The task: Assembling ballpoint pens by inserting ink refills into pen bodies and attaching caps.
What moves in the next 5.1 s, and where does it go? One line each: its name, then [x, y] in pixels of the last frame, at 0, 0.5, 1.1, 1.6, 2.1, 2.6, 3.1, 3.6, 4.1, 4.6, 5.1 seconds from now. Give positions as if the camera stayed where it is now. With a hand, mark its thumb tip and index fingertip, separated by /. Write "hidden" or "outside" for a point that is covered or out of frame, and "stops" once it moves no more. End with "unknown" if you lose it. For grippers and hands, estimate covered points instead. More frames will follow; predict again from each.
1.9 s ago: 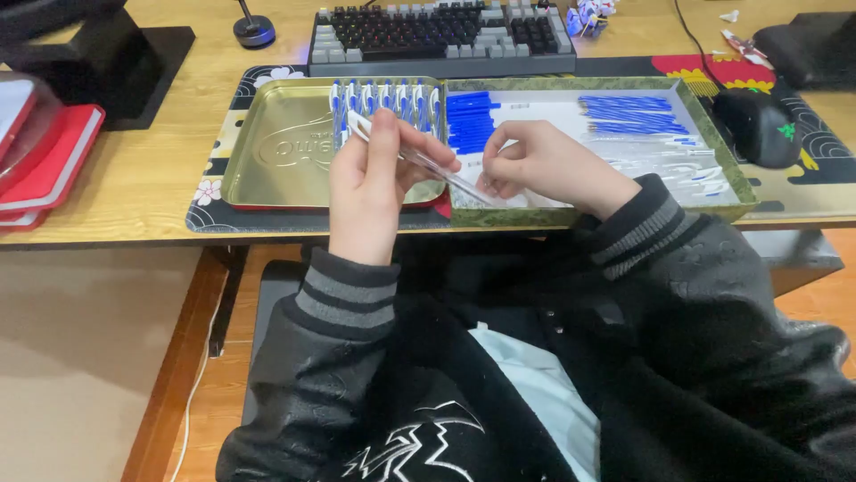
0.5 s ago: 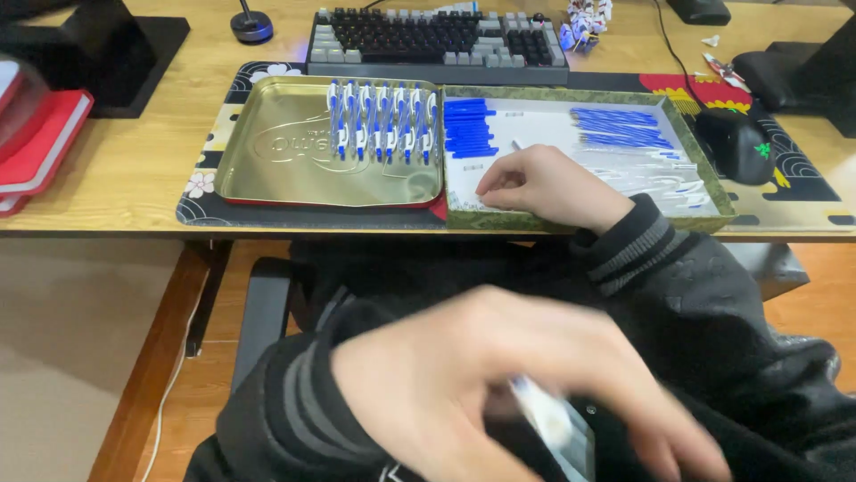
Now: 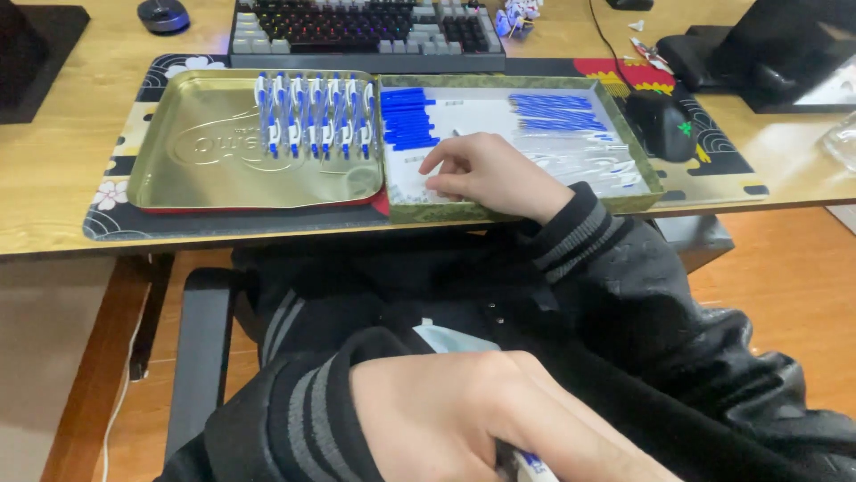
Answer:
clear pen body with white and blue clip: [532, 466] [499, 334] [443, 209] [449, 221] [462, 226] [460, 218] [459, 221] [454, 219] [452, 220] [443, 215] [432, 221]
thin blue ink refill: hidden hidden hidden hidden hidden hidden hidden hidden hidden [563, 89] [512, 189]
left hand: outside [502, 392]/[647, 336] [481, 197]/[481, 193] [495, 217]/[494, 213] [505, 227]/[505, 219] [500, 210]/[506, 205] [507, 214]/[510, 210] [496, 208]/[508, 188] [496, 207]/[506, 204] [487, 198]/[498, 196] [477, 211]/[475, 211]
right hand: [427, 184]/[422, 178] [493, 126]/[511, 132] [524, 189]/[502, 179] [508, 196]/[510, 199] [501, 208]/[511, 210] outside/[642, 436] outside [569, 114]/[577, 109] [581, 113]/[588, 120] [591, 102]/[588, 101] [564, 179]/[558, 182]

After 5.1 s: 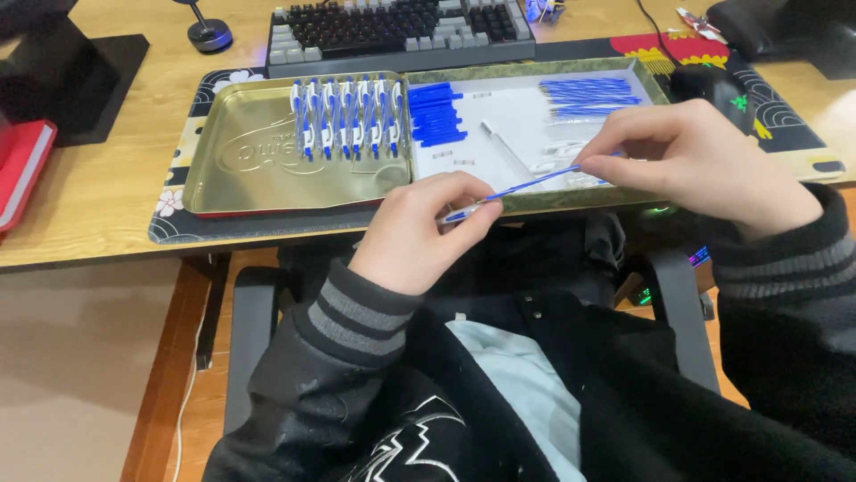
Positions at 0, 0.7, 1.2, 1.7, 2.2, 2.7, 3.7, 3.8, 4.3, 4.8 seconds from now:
clear pen body with white and blue clip: [449, 218] [451, 205] [432, 211] [441, 216] [441, 217] [384, 184] hidden hidden hidden hidden
thin blue ink refill: [532, 182] [494, 185] hidden hidden hidden hidden hidden hidden hidden hidden
left hand: [493, 207]/[493, 206] [487, 192]/[484, 192] [477, 192]/[475, 195] [484, 200]/[482, 204] [483, 201]/[479, 206] [419, 162]/[419, 165] [368, 142]/[372, 156] [371, 143]/[374, 153] [378, 150]/[383, 160] [435, 168]/[437, 173]
right hand: [585, 169]/[580, 172] [526, 127]/[492, 134] [479, 101]/[486, 109] [491, 93]/[499, 104] [501, 98]/[499, 102] [492, 100]/[490, 101] [437, 115]/[442, 135] [440, 123]/[439, 127] [445, 126]/[450, 130] [504, 81]/[485, 81]

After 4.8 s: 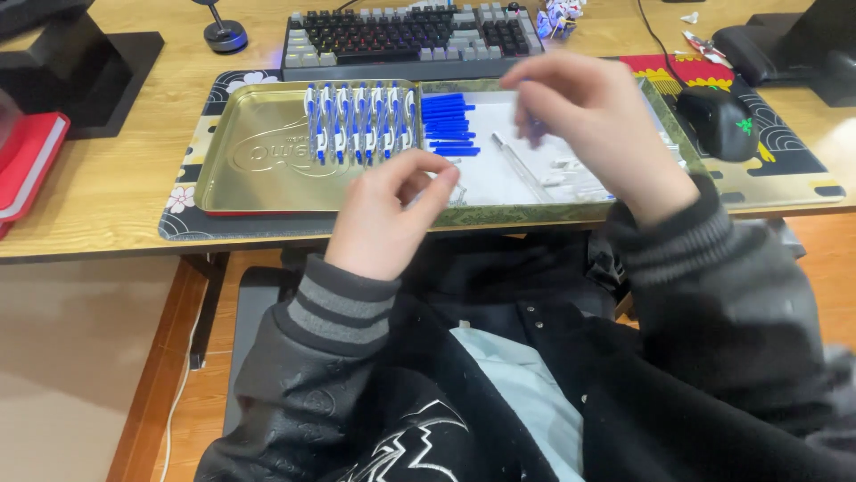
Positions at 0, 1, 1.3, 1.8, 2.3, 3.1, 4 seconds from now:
clear pen body with white and blue clip: hidden [473, 228] [473, 225] [480, 217] [488, 208] [500, 234] [516, 210]
blue plastic pen plunger: [532, 127] [565, 217] [554, 200] [539, 215] [524, 214] [540, 239] [562, 209]
left hand: [452, 175]/[453, 180] [526, 229]/[534, 233] [521, 219]/[525, 223] [524, 226]/[531, 227] [521, 221]/[509, 210] [501, 241]/[514, 230] [502, 218]/[516, 209]
right hand: [524, 93]/[505, 92] [536, 234]/[532, 229] [566, 196]/[561, 188] [536, 226]/[532, 221] [533, 221]/[507, 213] [544, 245]/[540, 242] [587, 190]/[523, 199]

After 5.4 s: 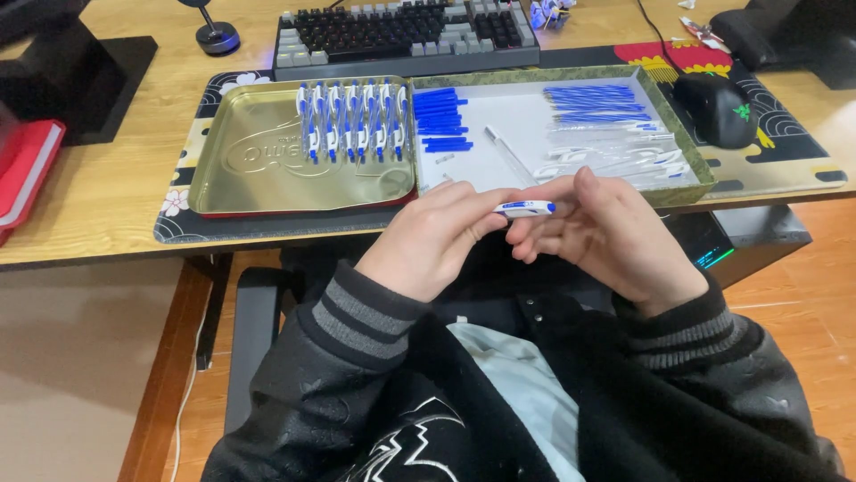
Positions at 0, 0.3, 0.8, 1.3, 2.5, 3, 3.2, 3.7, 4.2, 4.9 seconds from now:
clear pen body with white and blue clip: [506, 210] [507, 215] [497, 193] [331, 120] [256, 167] [267, 150] [285, 140] [281, 124] [292, 117] [293, 114]
blue plastic pen plunger: [550, 208] [549, 217] [542, 176] [347, 81] hidden hidden hidden hidden hidden hidden
left hand: [496, 224]/[519, 191] [502, 224]/[520, 198] [487, 206]/[501, 181] [324, 143]/[325, 109] [255, 178]/[248, 178] [260, 173]/[264, 165] [281, 162]/[277, 163] [288, 139]/[295, 152] [316, 130]/[301, 141] [318, 131]/[298, 121]
right hand: [579, 176]/[514, 200] [555, 202]/[529, 216] [586, 168]/[529, 179] [554, 175]/[514, 183] [536, 198]/[500, 204] [532, 201]/[498, 211] [529, 203]/[496, 213] [539, 198]/[507, 206] [590, 140]/[590, 121] [595, 127]/[592, 132]

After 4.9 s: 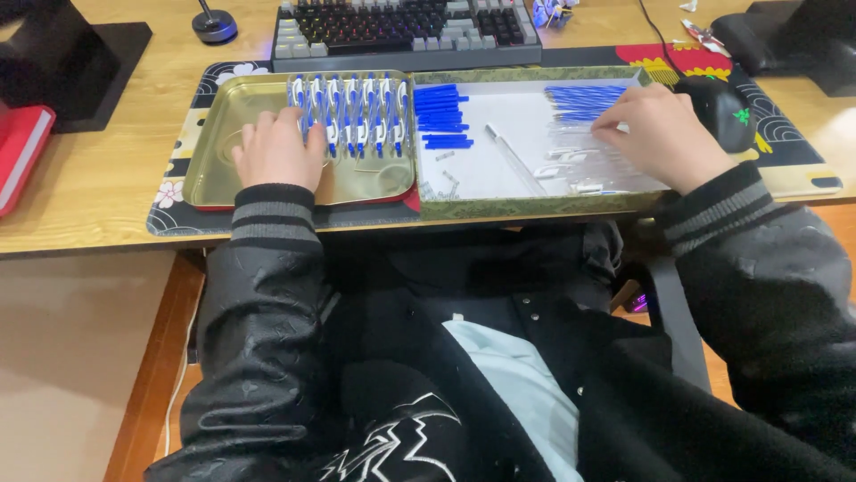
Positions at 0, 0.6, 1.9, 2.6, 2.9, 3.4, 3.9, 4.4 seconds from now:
clear pen body with white and blue clip: [588, 130] [547, 50] [439, 129] [439, 129] [428, 116] [395, 106] [344, 171] [415, 167]
left hand: [318, 122]/[298, 112] [387, 125]/[390, 108] [428, 153]/[437, 125] [425, 153]/[435, 127] [416, 146]/[412, 119] [365, 115]/[353, 104] [326, 104]/[332, 122] [444, 152]/[447, 140]
right hand: [598, 126]/[595, 131] [552, 80]/[546, 62] [447, 190]/[447, 181] [447, 178]/[448, 177] [447, 177]/[457, 177] [446, 163]/[461, 165] [479, 101]/[476, 104] [459, 129]/[454, 135]

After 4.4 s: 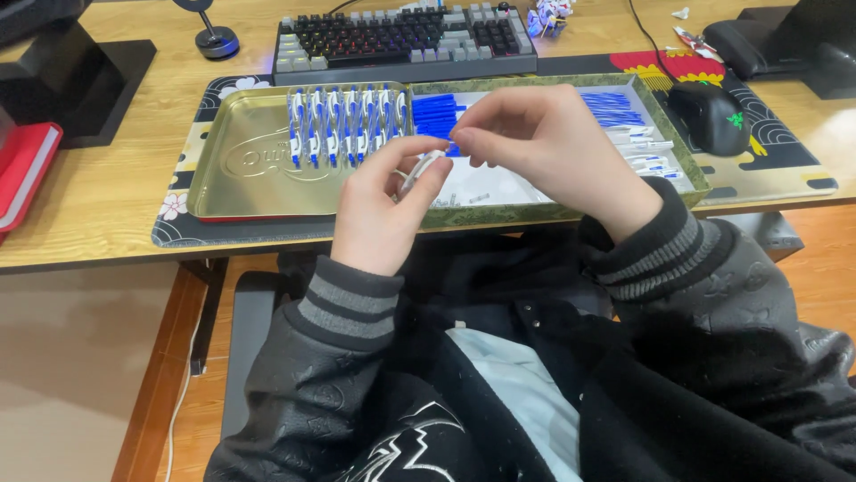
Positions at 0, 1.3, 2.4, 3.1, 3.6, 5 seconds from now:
clear pen body with white and blue clip: [415, 177] [422, 177] [419, 187] [429, 194] [432, 201] [429, 202]
left hand: [442, 162]/[446, 150] [445, 164]/[456, 154] [451, 172]/[462, 166] [458, 180]/[471, 173] [462, 187]/[475, 184] [460, 193]/[467, 190]
right hand: [457, 140]/[452, 145] [711, 137]/[742, 99] [681, 114]/[696, 90] [689, 109]/[703, 88] [673, 65]/[685, 60] [542, 162]/[526, 158]

